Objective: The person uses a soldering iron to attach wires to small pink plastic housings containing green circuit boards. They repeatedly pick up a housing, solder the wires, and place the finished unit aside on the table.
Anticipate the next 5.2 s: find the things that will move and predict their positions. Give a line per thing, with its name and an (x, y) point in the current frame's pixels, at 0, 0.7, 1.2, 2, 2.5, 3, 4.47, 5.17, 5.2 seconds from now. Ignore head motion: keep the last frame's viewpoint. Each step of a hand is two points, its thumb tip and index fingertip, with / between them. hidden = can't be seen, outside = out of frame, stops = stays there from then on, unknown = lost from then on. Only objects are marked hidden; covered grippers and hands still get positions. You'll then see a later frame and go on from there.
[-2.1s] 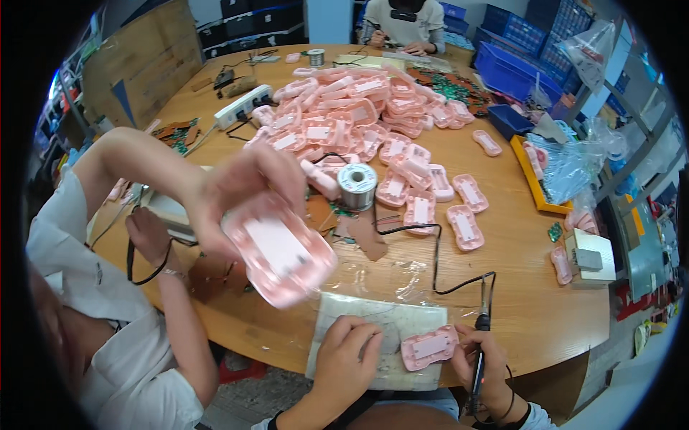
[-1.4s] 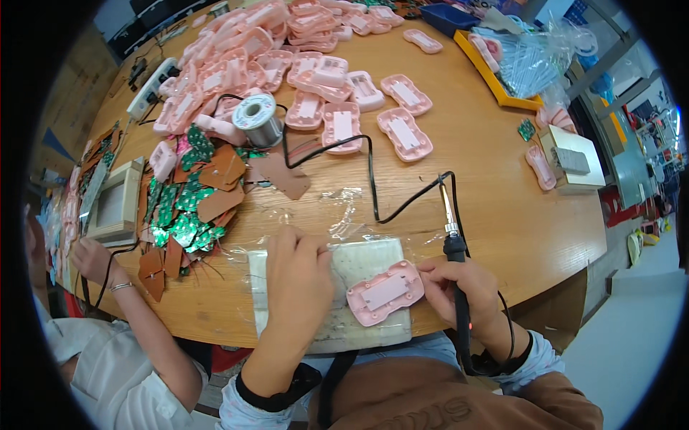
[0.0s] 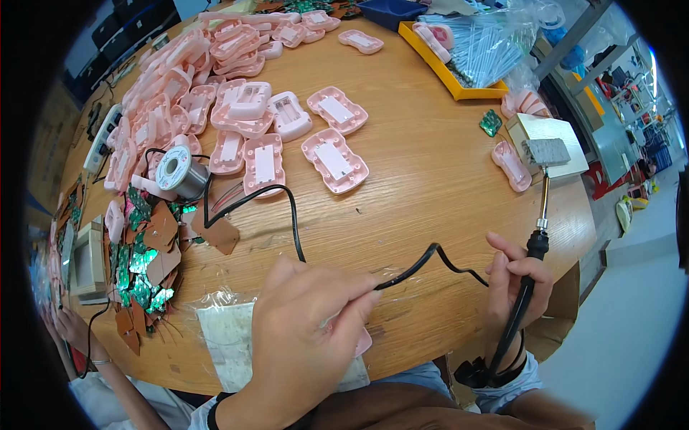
black soldering iron: (534, 256) (532, 256) (535, 255) (461, 298) (406, 332) (398, 333) (425, 373) (422, 383) (422, 384)
pink plastic housing: (363, 342) (363, 342) (363, 342) (363, 342) (324, 352) (314, 355) (318, 350) stops
thin solder wire: hidden hidden hidden hidden (264, 340) (264, 339) (329, 349) (335, 357) (335, 357)
left hand: (368, 299)/(369, 284) (389, 305)/(388, 288) (371, 258)/(368, 258) (316, 326)/(309, 319) (315, 375)/(313, 370) (330, 376)/(321, 372) (329, 358)/(321, 353) (334, 364)/(327, 360) (334, 364)/(327, 360)
right hand: (496, 261)/(515, 264) (495, 261)/(513, 265) (502, 257)/(517, 262) (407, 338)/(428, 328) (393, 361)/(374, 361) (378, 383)/(361, 349) (422, 390)/(425, 379) (421, 397)/(425, 391) (421, 397)/(425, 392)

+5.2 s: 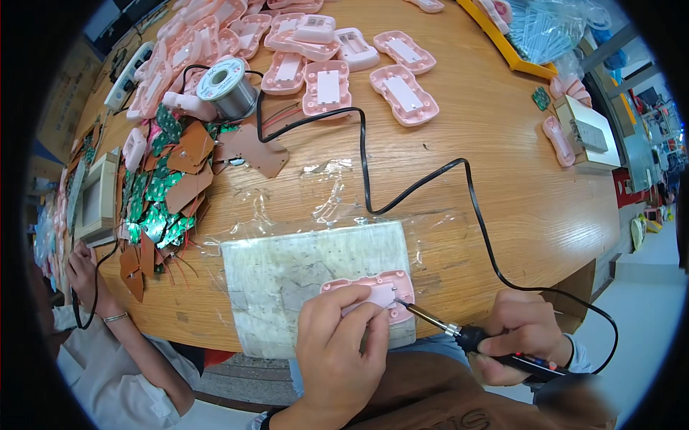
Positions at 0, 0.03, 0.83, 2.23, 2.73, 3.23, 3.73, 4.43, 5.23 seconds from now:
black soldering iron: (478, 341) (477, 342) (533, 285) (519, 268) (513, 333) (477, 340) (487, 335) (494, 327) (496, 324)
green and brown wired circuit board: hidden hidden (272, 158) (362, 366) (357, 329) (357, 333) (357, 330) (386, 348) (387, 348)
thin solder wire: (388, 305) (388, 305) (298, 286) stops
left hand: (379, 316)/(375, 310) (379, 316)/(376, 310) (254, 154)/(253, 127) (407, 330)/(405, 322) (377, 314)/(373, 311) (384, 318)/(378, 318) (382, 317)/(376, 317) (377, 309)/(371, 311) (378, 307)/(369, 314)
right hand: (473, 358)/(484, 349) (472, 359)/(483, 350) (530, 304)/(549, 284) (442, 341)/(488, 308) (498, 356)/(531, 329) (471, 357)/(486, 347) (479, 351)/(498, 339) (483, 344)/(505, 329) (487, 340)/(508, 327)

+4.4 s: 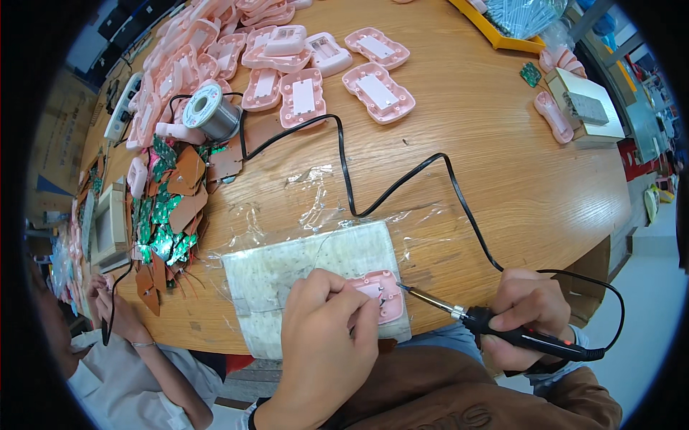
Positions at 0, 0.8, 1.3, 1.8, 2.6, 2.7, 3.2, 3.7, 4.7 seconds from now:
black soldering iron: (487, 322) (488, 320) (508, 317) (512, 309) (607, 285) (609, 273) (590, 255) (558, 257) (452, 334)
pink plastic housing: (370, 295) (372, 294) (370, 293) (354, 294) (409, 111) (481, 54) (490, 72) stops
pink plastic housing: (379, 92) (379, 92) (379, 92) (379, 92) (379, 92) (379, 92) (384, 103) (347, 311) (357, 304)
green and brown wired circuit board: (385, 345) (387, 344) (380, 343) (360, 341) (443, 145) (499, 109) (514, 66) stops
thin solder wire: (289, 291) (289, 291) (289, 291) (289, 291) (289, 291) hidden hidden hidden (356, 304)
left hand: (370, 308)/(364, 310) (371, 305)/(363, 313) (369, 300)/(360, 308) (274, 304)/(266, 289) (418, 88)/(373, 113) (446, 36)/(405, 59) (387, 128)/(356, 99) (335, 250)/(311, 221) (347, 318)/(343, 315)
right hand: (477, 340)/(496, 325) (480, 336)/(499, 323) (498, 334)/(523, 316) (503, 327)/(526, 309) (609, 309)/(619, 282) (613, 298)/(621, 272) (593, 272)/(605, 254) (560, 278)/(580, 252) (445, 349)/(457, 340)

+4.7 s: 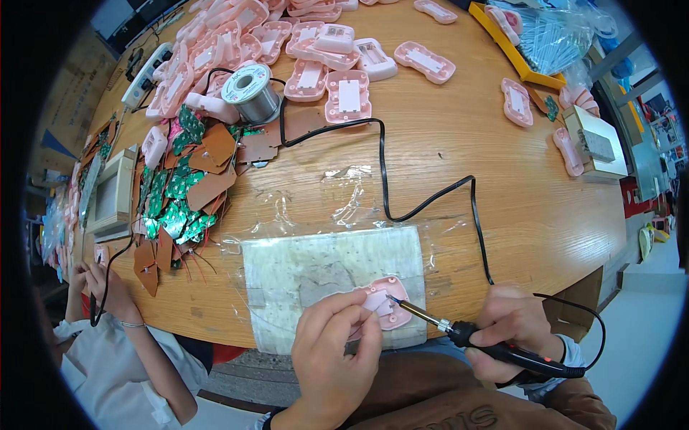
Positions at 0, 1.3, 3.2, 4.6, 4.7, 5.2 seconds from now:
black soldering iron: (472, 336) (472, 342) (523, 268) (510, 282) (506, 310) (492, 338)
pink plastic housing: (379, 304) (379, 303) (373, 329) (373, 329) (373, 329) (384, 301)
green and brown wired circuit board: hidden hidden (419, 334) (401, 383) (393, 375) (366, 342)
thin solder wire: (379, 304) (384, 310) (306, 280) stops
left hand: (367, 318)/(364, 314) (376, 324)/(371, 319) (352, 369)/(330, 336) (393, 352)/(381, 327) (342, 363)/(334, 347) (381, 321)/(374, 317)
right hand: (463, 351)/(478, 341) (465, 355)/(478, 351) (455, 333)/(497, 300) (443, 358)/(483, 319) (461, 373)/(491, 332) (483, 356)/(504, 336)

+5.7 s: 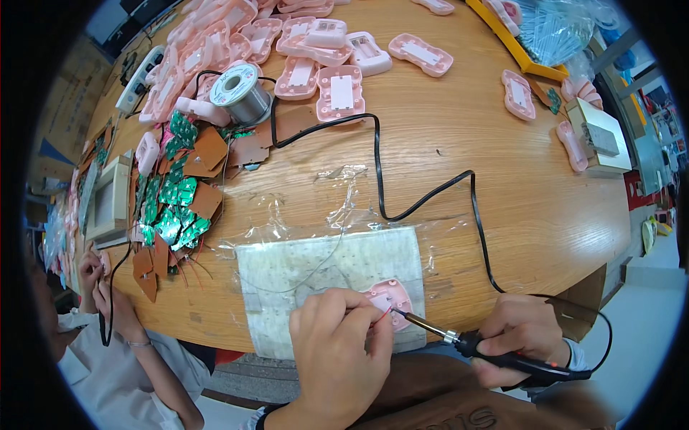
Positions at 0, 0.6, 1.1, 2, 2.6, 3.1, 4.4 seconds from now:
black soldering iron: (476, 345) (494, 337) (497, 331) (486, 330) (499, 327) (498, 325) (633, 181)
pink plastic housing: (382, 305) (383, 306) (386, 307) (387, 305) (386, 306) (384, 306) (563, 156)
left hand: (385, 322)/(376, 323) (381, 322)/(374, 320) (376, 317)/(371, 309) (377, 316)/(376, 309) (375, 316)/(374, 310) (378, 328)/(376, 319) (297, 72)/(295, 55)
right hand: (471, 362)/(487, 347) (483, 355)/(504, 339) (487, 348)/(508, 332) (479, 347)/(497, 334) (489, 343)/(509, 328) (489, 341)/(509, 328) (604, 171)/(620, 170)

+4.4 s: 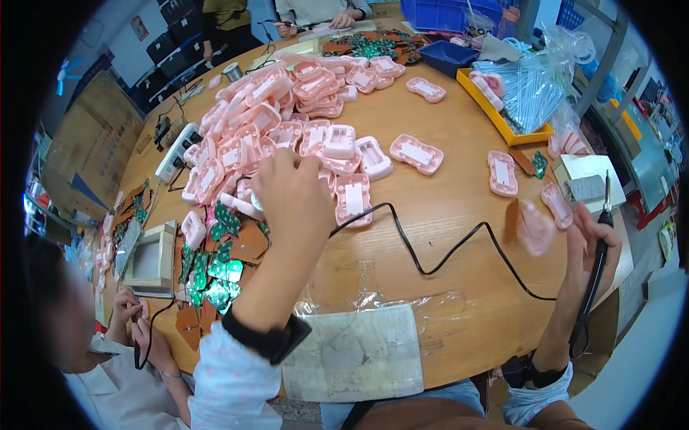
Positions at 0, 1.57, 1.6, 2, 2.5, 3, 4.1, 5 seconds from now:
black soldering iron: (604, 231) (486, 378) (482, 379) (457, 383) (469, 390) (459, 394) (493, 339) (459, 303)
pink plastic housing: (535, 228) (547, 238) stops
pink plastic housing: (326, 154) (384, 365) (384, 365) (384, 364) (383, 364) (383, 364) (375, 369) (375, 369)
green and brown wired circuit board: (511, 223) (535, 211) stops
green and brown wired circuit board: hidden hidden hidden hidden hidden hidden (211, 256) (393, 393)
thin solder wire: hidden (389, 367) (389, 368) (391, 366) (397, 374) (395, 372) (328, 358) (328, 358)
left hand: (318, 183)/(316, 169) (381, 375)/(375, 369) (381, 375)/(374, 369) (379, 374)/(375, 369) (382, 379)/(376, 374) (383, 378)/(379, 373) (199, 258)/(196, 249) (363, 395)/(366, 392)
right hand: (575, 231)/(590, 225) (478, 393)/(499, 371) (472, 395)/(489, 377) (452, 398)/(461, 387) (462, 404)/(469, 397) (456, 406)/(463, 403) (487, 359)/(507, 339) (414, 356)/(443, 318)

